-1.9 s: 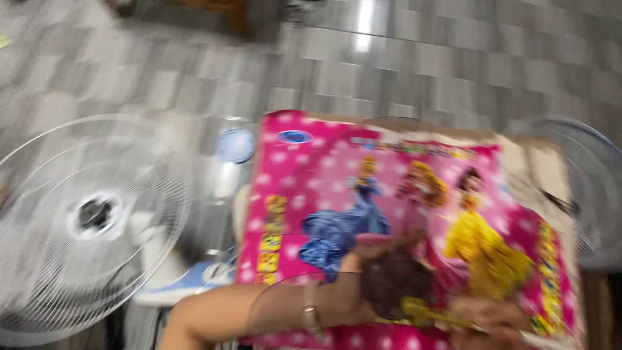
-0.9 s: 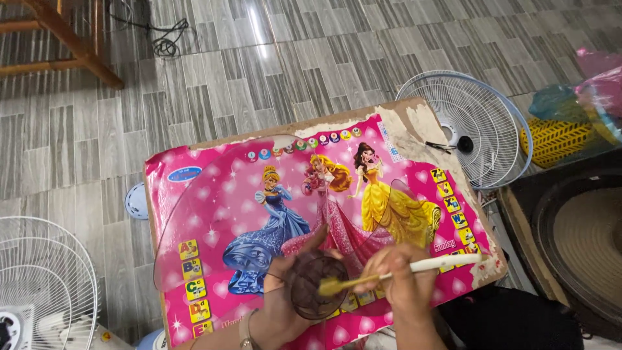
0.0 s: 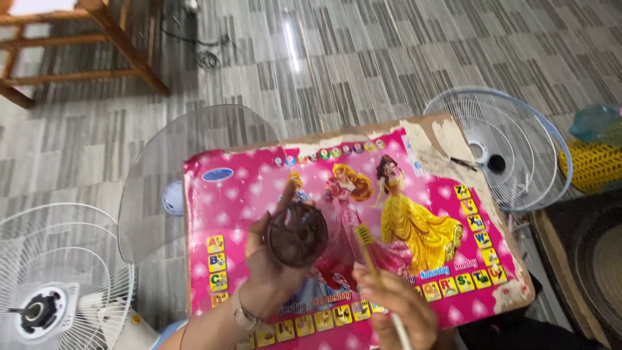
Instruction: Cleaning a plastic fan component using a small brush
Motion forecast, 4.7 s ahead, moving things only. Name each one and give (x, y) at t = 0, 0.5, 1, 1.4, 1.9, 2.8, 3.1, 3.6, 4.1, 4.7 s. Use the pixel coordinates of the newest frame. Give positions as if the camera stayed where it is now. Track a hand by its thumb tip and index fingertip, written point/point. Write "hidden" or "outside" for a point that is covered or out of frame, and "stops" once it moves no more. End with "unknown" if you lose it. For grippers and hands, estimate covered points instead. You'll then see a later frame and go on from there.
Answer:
translucent plastic fan blade with dark hub: (295, 234) (282, 113) (376, 208) (368, 247) (374, 284) (331, 296) (321, 282) (321, 282) (320, 288) (324, 299)
white and yellow toothbrush: (386, 297) (387, 229) (391, 221) (403, 252) (395, 265) (458, 306) (568, 334) (437, 263) (439, 265) (454, 279)
left hand: (270, 214)/(293, 183) (301, 111)/(273, 50) (395, 232)/(399, 177) (236, 312)/(243, 307) (323, 331)/(344, 236) outside/(328, 255) (340, 331)/(310, 250) (346, 329)/(312, 252) (341, 332)/(310, 257) (348, 339)/(312, 273)
right hand: (375, 320)/(362, 294) (375, 244)/(361, 188) (388, 225)/(372, 193) (398, 259)/(387, 227) (413, 285)/(375, 251) (454, 305)/(431, 280) (564, 342)/(560, 324) (411, 272)/(398, 272) (405, 265)/(397, 264) (420, 282)/(412, 281)

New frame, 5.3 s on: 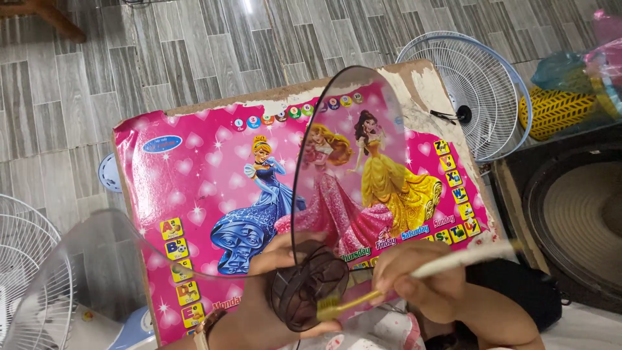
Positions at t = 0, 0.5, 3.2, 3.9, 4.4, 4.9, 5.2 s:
translucent plastic fan blade with dark hub: (308, 286) (309, 279) (302, 280) (297, 260) (310, 277) (313, 285) (314, 289)
white and yellow toothbrush: (423, 272) (423, 253) (389, 335) (346, 336) (355, 344) (372, 345) (445, 284)
left hand: (339, 328)/(294, 257) (328, 341)/(297, 241) (330, 311)/(271, 260) (324, 295)/(273, 237) (328, 305)/(283, 260) (330, 319)/(295, 270) (340, 316)/(314, 242)
right hand: (400, 283)/(389, 283) (433, 260)/(435, 248) (423, 345)/(405, 338) (407, 339)/(391, 337) outside outside/(417, 346) (457, 287)/(474, 274)

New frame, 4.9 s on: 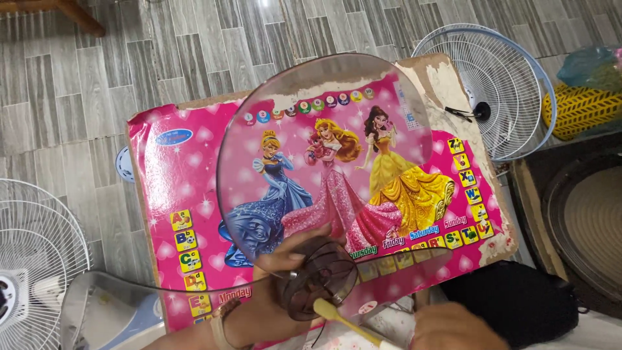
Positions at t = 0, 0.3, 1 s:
translucent plastic fan blade with dark hub: (318, 279) (319, 284) (328, 287)
white and yellow toothbrush: (377, 341) (454, 285) (446, 269)
left hand: (334, 314)/(299, 264) (344, 311)/(320, 237) (334, 295)/(337, 250)
right hand: outside/(423, 345) (467, 289)/(486, 277) (443, 253)/(478, 273)

